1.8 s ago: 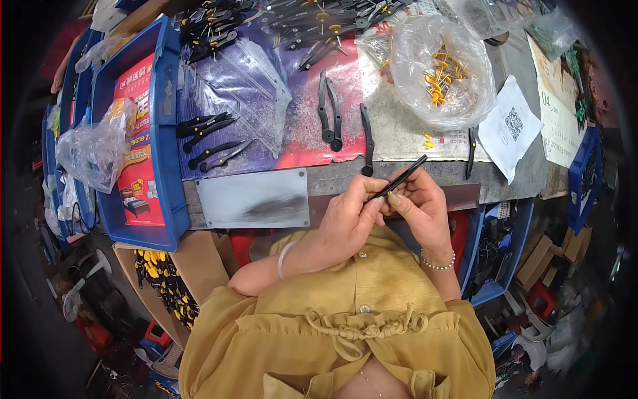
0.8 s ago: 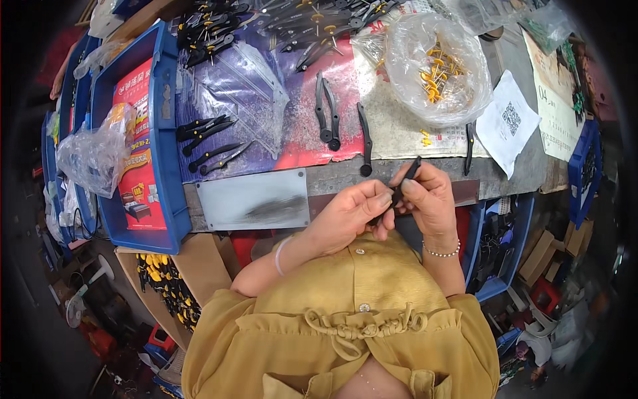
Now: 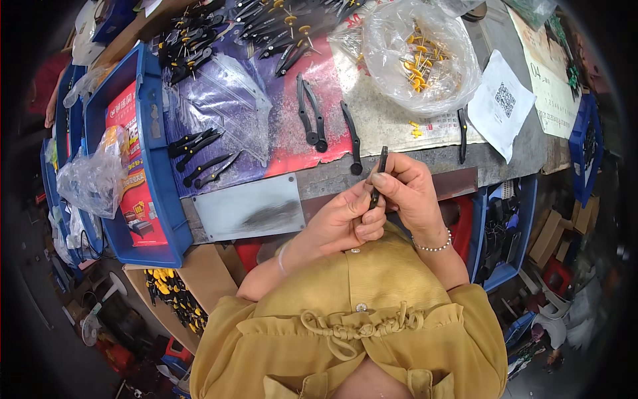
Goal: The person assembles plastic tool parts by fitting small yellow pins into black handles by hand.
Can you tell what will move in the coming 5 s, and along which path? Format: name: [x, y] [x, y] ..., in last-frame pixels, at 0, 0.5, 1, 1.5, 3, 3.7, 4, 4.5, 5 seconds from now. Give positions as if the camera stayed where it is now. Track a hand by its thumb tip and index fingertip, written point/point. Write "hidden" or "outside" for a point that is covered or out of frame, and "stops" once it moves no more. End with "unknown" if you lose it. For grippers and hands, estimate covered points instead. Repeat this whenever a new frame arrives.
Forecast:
black plastic handle with yellow pin: [378, 182] [379, 175] [369, 181] [373, 187] [390, 189] [387, 191] [387, 194] [378, 191] [371, 184]
left hand: [363, 193]/[380, 196] [371, 199]/[376, 181] [353, 190]/[368, 187] [356, 193]/[372, 195] [371, 204]/[371, 190] [367, 207]/[369, 193] [367, 208]/[369, 194] [368, 207]/[373, 199] [353, 189]/[367, 204]
right hand: [375, 177]/[385, 185] [376, 164]/[395, 179] [376, 183]/[370, 171] [377, 197]/[370, 185] [381, 206]/[380, 178] [380, 204]/[378, 183] [381, 204]/[380, 183] [392, 187]/[382, 171] [380, 194]/[377, 188]

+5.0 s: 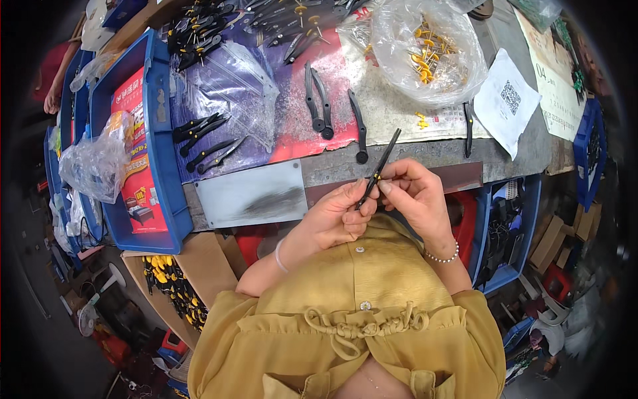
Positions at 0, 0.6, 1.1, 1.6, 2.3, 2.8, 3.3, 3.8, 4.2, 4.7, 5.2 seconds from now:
black plastic handle with yellow pin: [377, 173] [381, 183] [380, 186] [382, 181] [386, 174] [387, 170] [380, 172] [341, 163] [328, 157] [336, 151] [354, 155]
left hand: [358, 178]/[372, 193] [364, 193]/[372, 203] [366, 197]/[377, 207] [368, 195]/[379, 199] [364, 188]/[362, 176] [364, 190]/[369, 173] [365, 192]/[372, 170] [330, 175]/[344, 168] [316, 164]/[337, 160] [322, 157]/[343, 155] [333, 162]/[348, 154]
right hand: [386, 183]/[383, 177] [386, 190]/[385, 188] [387, 198]/[387, 194] [386, 195]/[383, 187] [379, 189]/[383, 175] [381, 184]/[380, 178] [400, 176]/[399, 172] [429, 65]/[427, 54] [434, 44]/[435, 39] [385, 175]/[379, 155] [372, 186]/[370, 169]

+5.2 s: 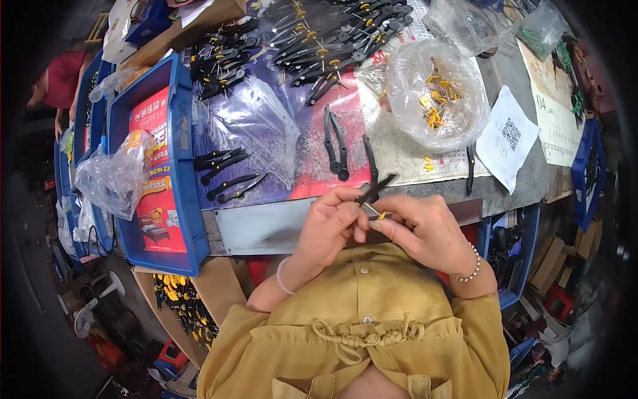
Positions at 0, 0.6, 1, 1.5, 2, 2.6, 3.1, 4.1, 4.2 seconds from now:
black plastic handle with yellow pin: [367, 197] [334, 175] [344, 181] [383, 202] [400, 220] [405, 219] [405, 218] [452, 194] [462, 189]
metal screw with yellow wheel: [379, 214] [382, 224] [432, 142] hidden hidden hidden hidden hidden hidden
left hand: [348, 203]/[361, 195] [319, 183]/[340, 180] [329, 190]/[347, 190] [371, 216]/[374, 201] [390, 225]/[398, 229] [391, 232]/[390, 220] [388, 231]/[390, 220] [409, 212]/[409, 191] [412, 218]/[411, 191]
right hand: [382, 226]/[381, 211] [384, 238]/[387, 224] [423, 149]/[430, 140] [415, 198]/[409, 173] [412, 201]/[407, 199] [416, 209]/[409, 201] [412, 213]/[409, 201] [445, 217]/[443, 216] [455, 209]/[453, 207]

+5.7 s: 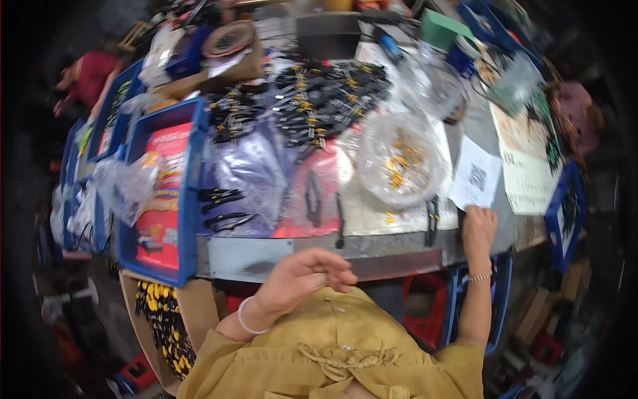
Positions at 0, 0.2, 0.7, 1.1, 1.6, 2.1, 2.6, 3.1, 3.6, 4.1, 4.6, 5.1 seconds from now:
white paper with QR code: [476, 178] [478, 193] [285, 230] [148, 145] [170, 145] [165, 146] stops
small yellow pin: hidden hidden hidden hidden hidden hidden hidden [391, 220] [388, 223] [383, 233] [378, 243] [376, 245]
left hand: [322, 273]/[338, 261] [336, 264]/[351, 254] [296, 245]/[287, 201] [144, 161]/[145, 151] [166, 148]/[176, 155] [245, 226]/[249, 213] [343, 234]/[332, 231] [346, 232]/[332, 229] [354, 253]/[355, 244] [379, 235]/[383, 230] [373, 237]/[380, 225] [373, 245]/[375, 230]
right hand: [470, 216]/[468, 211] [491, 226]/[494, 212] [321, 283]/[306, 274] [293, 280]/[269, 269] [316, 286]/[300, 267] [338, 267]/[333, 252] [370, 260]/[371, 250] [398, 230]/[400, 221] [396, 227]/[397, 222] [389, 236]/[391, 233] [386, 245]/[387, 238] [380, 253]/[380, 244]

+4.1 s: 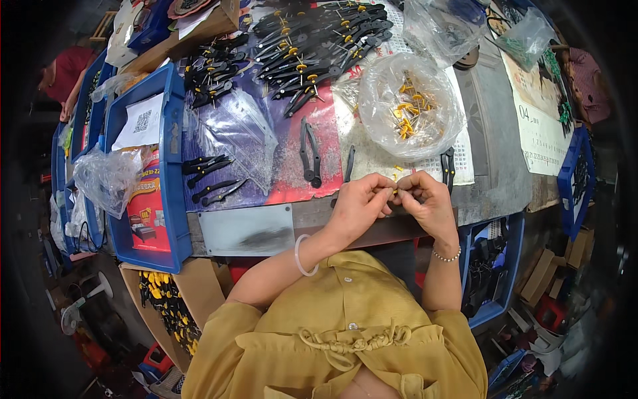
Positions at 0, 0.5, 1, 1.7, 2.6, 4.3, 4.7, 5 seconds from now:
black plastic handle: [348, 174] [348, 174] [348, 174] [348, 174] [349, 176] [360, 200] [357, 201] [354, 200]
small yellow pin: [395, 191] [391, 204] [388, 207] [385, 211] [327, 206] [340, 210] [342, 212] [344, 213]
left hand: [390, 193]/[394, 187] [384, 198]/[392, 182] [385, 207]/[386, 188] [371, 208]/[383, 200] [324, 208]/[328, 201] [334, 206]/[339, 199] [344, 216]/[348, 208] [342, 217]/[346, 208]
right hand: [401, 194]/[403, 190] [399, 206]/[400, 198] [393, 216]/[392, 206] [394, 213]/[394, 196] [345, 186]/[361, 178] [358, 218]/[352, 202] [353, 224]/[360, 213] [349, 225]/[360, 214]

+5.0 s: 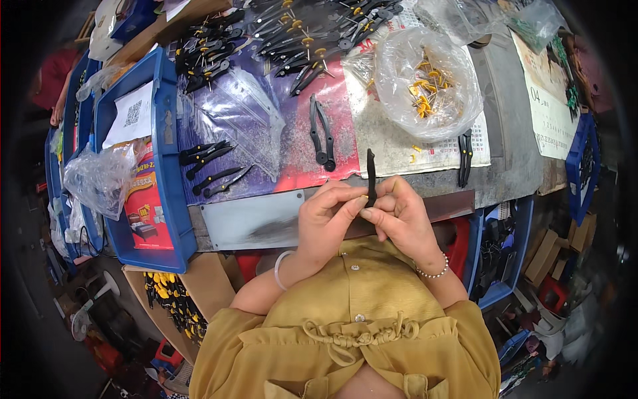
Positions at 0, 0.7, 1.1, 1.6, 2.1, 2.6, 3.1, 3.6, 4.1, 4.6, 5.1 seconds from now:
black plastic handle: [372, 185] [370, 187] [370, 189] [372, 189] [371, 191] [368, 193] [364, 199] [361, 203] [358, 199] [359, 199] [356, 194]
small yellow pin: [362, 199] [365, 202] [365, 205] [366, 204] [363, 207] [363, 209] [360, 216] [359, 222] [358, 218] [357, 215] [357, 212]
left hand: [360, 203]/[363, 192] [359, 207]/[362, 198] [359, 208]/[361, 202] [359, 208]/[361, 200] [358, 212]/[359, 205] [359, 215]/[360, 212] [359, 217]/[356, 213] [357, 223]/[365, 203] [354, 218]/[352, 220] [353, 217]/[353, 221] [350, 215]/[350, 216]
right hand: [368, 211]/[378, 199] [365, 214]/[376, 184] [365, 214]/[376, 178] [364, 215]/[373, 177] [361, 219]/[371, 179] [362, 221]/[369, 179] [361, 229]/[364, 186] [357, 241]/[351, 203] [356, 232]/[355, 184] [356, 232]/[352, 187] [357, 224]/[351, 184]

